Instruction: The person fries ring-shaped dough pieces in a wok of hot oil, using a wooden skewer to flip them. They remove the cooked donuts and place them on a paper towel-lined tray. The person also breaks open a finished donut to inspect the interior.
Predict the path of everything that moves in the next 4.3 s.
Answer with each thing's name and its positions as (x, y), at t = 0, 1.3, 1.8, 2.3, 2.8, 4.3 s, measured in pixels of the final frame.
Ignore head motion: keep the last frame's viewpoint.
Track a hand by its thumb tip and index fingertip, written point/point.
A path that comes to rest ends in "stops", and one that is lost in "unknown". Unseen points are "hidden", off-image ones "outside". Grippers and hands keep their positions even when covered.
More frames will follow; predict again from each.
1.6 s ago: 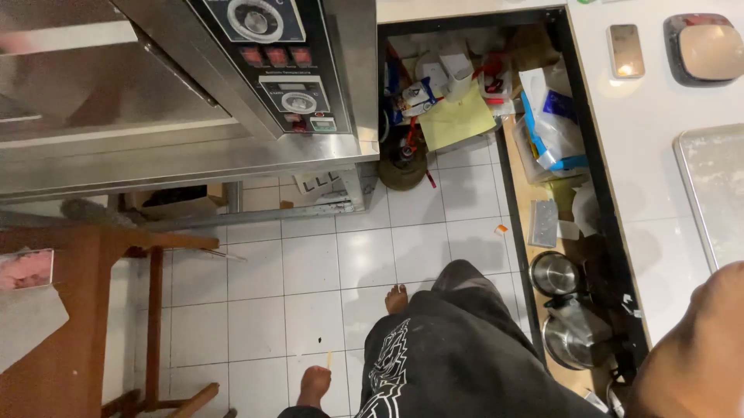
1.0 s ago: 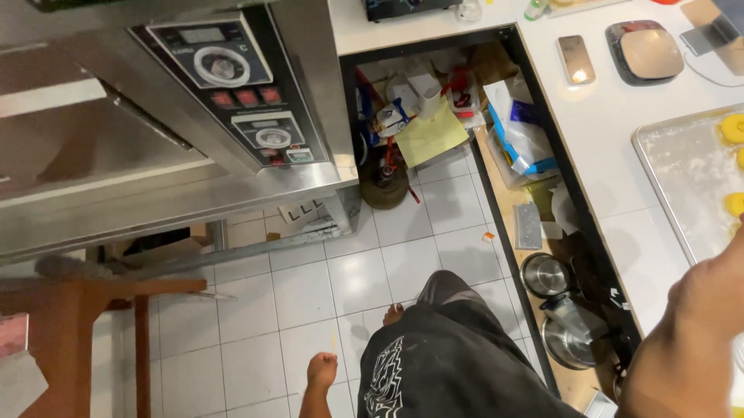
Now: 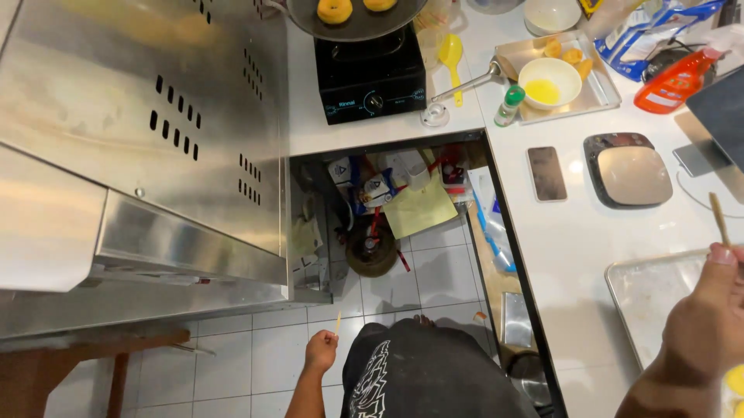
ring donut: (379, 2) (379, 2) outside (390, 4) (390, 19) (389, 31)
wooden skewer: (721, 223) outside outside outside (395, 11) (393, 17)
wooden skewer: (337, 324) hidden hidden (364, 314) (369, 307) (359, 301)
right hand: (723, 252)/(723, 248) outside outside outside (394, 3)/(391, 5) outside/(395, 4)

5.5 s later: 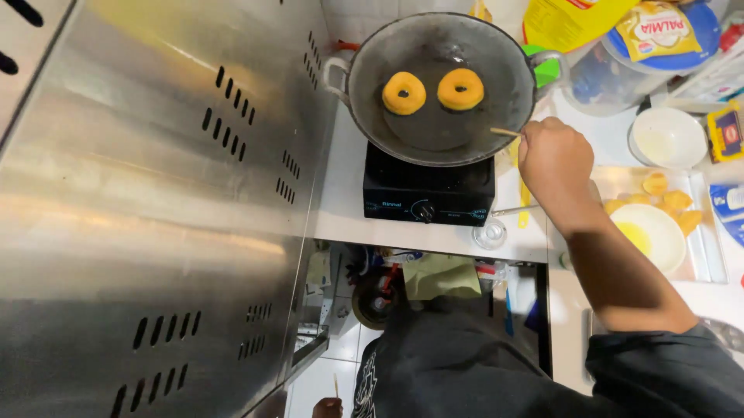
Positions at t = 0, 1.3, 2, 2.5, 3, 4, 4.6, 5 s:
wooden skewer: (508, 134) (457, 247) (370, 247) (340, 258) (339, 253) (345, 251) (339, 255) (337, 256)
wooden skewer: (336, 387) (450, 244) (370, 247) (340, 258) (339, 253) (345, 251) (339, 255) (337, 256)
left hand: (342, 395)/(344, 398) (452, 262)/(454, 264) (374, 259)/(372, 256) (349, 269)/(344, 268) (349, 264)/(344, 265) (356, 257)/(346, 262) (349, 263)/(341, 265) (347, 266)/(342, 268)
right hand: (529, 141)/(534, 148) (466, 272)/(476, 258) (465, 284)/(469, 248) (558, 204)/(560, 204) (639, 186)/(662, 177) (637, 188)/(648, 183) (673, 202)/(669, 193) (671, 193)/(674, 186)

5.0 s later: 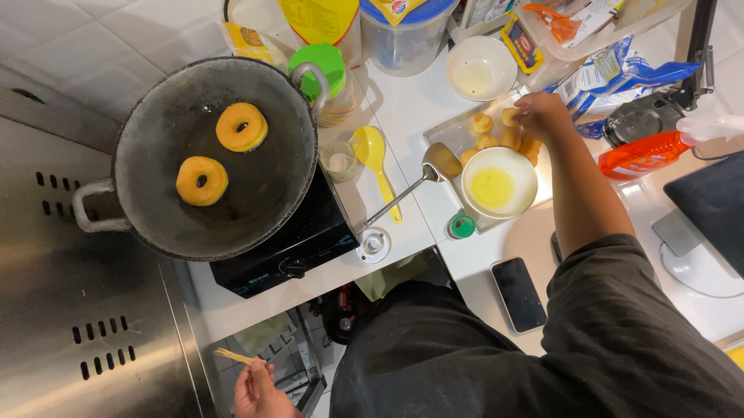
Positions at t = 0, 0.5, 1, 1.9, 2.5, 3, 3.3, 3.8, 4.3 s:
wooden skewer: (238, 356) (267, 329) (251, 365) (258, 368) outside (367, 255) (292, 180) (238, 109) (250, 117)
wooden skewer: (238, 356) (267, 329) (249, 368) (245, 402) outside outside outside (248, 403) (233, 405)
left hand: (252, 362)/(253, 361) (280, 337)/(280, 332) (259, 376)/(261, 366) (263, 409)/(261, 401) outside outside outside (258, 412)/(263, 408) (245, 407)/(243, 405)
right hand: (514, 118)/(516, 108) (366, 257)/(364, 246) (273, 376)/(268, 370) (274, 379)/(265, 375) outside (396, 275)/(395, 263) (329, 177)/(325, 175) (243, 84)/(253, 81) (254, 103)/(259, 104)

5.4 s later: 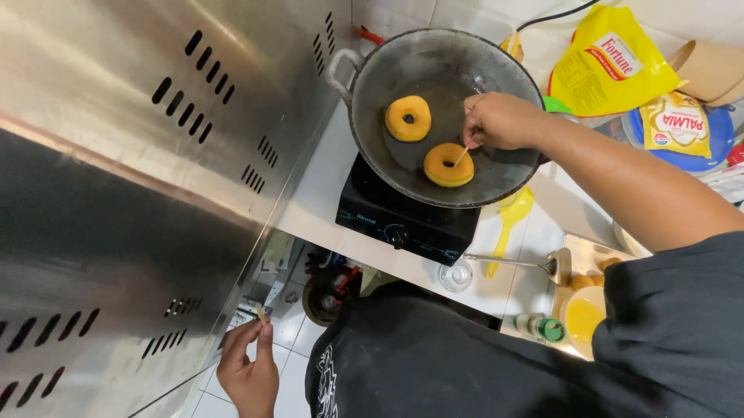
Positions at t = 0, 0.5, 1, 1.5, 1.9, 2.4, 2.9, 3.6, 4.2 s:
ring donut: (449, 165) (455, 177) (442, 176) (435, 181) (433, 183) (430, 182) (440, 153) outside outside
wooden skewer: (462, 156) (468, 157) (460, 156) (453, 167) (450, 167) (449, 166) (472, 147) outside outside
wooden skewer: (262, 315) (263, 315) (285, 299) (401, 233) (411, 216) (411, 207) (395, 181) (456, 311) outside
left hand: (268, 327)/(267, 319) (269, 329)/(269, 322) (288, 314)/(287, 306) (381, 252)/(385, 249) (393, 231)/(392, 228) (394, 220)/(389, 221) (374, 203)/(378, 196) (420, 315)/(429, 312) outside
right hand: (473, 145)/(468, 147) (474, 153)/(469, 153) (467, 154)/(464, 152) (461, 163)/(462, 153) (456, 161)/(463, 158) (460, 159)/(460, 155) (474, 149)/(472, 148) outside outside

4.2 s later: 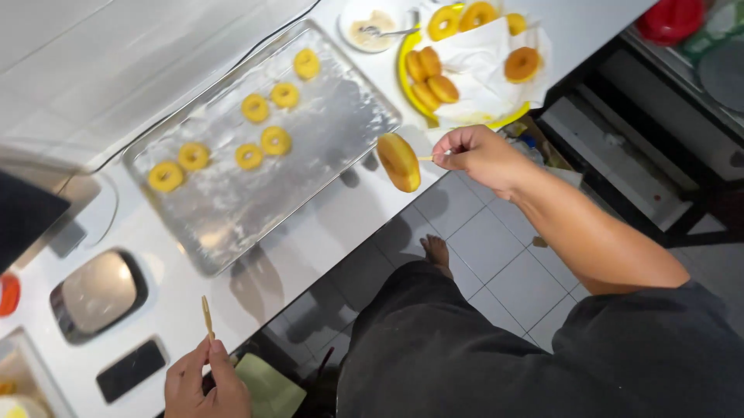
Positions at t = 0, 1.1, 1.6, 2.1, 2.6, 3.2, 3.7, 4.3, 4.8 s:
ring donut: (399, 161) (505, 45) (482, 49) (479, 50) (482, 86) (482, 86) (491, 108) (514, 100) (514, 94)
wooden skewer: (428, 158) (523, 30) (493, 32) (487, 31) (488, 77) (492, 82) (501, 99) (515, 78) (514, 79)
wooden skewer: (208, 319) (321, 211) (352, 194) (376, 170) (378, 171) (380, 171) (382, 180) (385, 182) (390, 183)
left hand: (213, 342)/(210, 340) (330, 224)/(329, 226) (356, 205)/(359, 211) (380, 184)/(382, 187) (383, 185)/(383, 187) (384, 185)/(386, 189) (385, 196)/(388, 197) (388, 197)/(391, 200) (393, 199)/(395, 199)
right hand: (437, 160)/(435, 162) (530, 32)/(526, 30) (508, 25)/(499, 27) (491, 27)/(488, 29) (505, 60)/(495, 70) (507, 71)/(503, 73) (508, 87)/(505, 93) (518, 73)/(521, 77) (522, 57)/(522, 69)

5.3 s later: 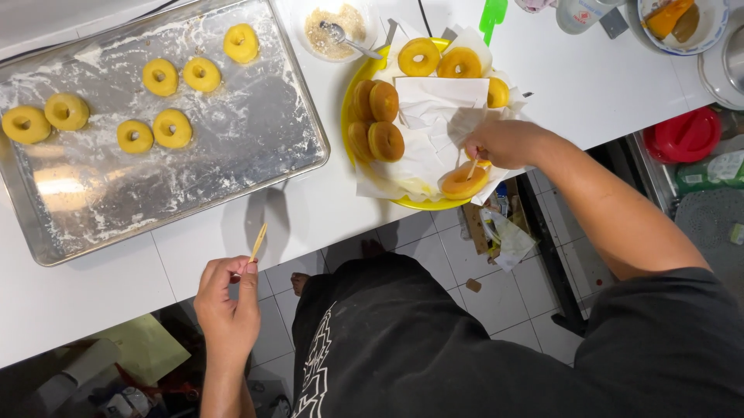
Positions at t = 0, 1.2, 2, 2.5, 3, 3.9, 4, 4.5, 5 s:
wooden skewer: (473, 167) hidden outside outside outside outside outside outside outside
wooden skewer: (258, 244) outside outside outside outside outside outside outside outside
left hand: (248, 267)/(255, 267) outside outside outside outside outside outside outside outside
right hand: (494, 150)/(482, 166) (99, 120)/(96, 105) outside outside outside outside outside outside outside

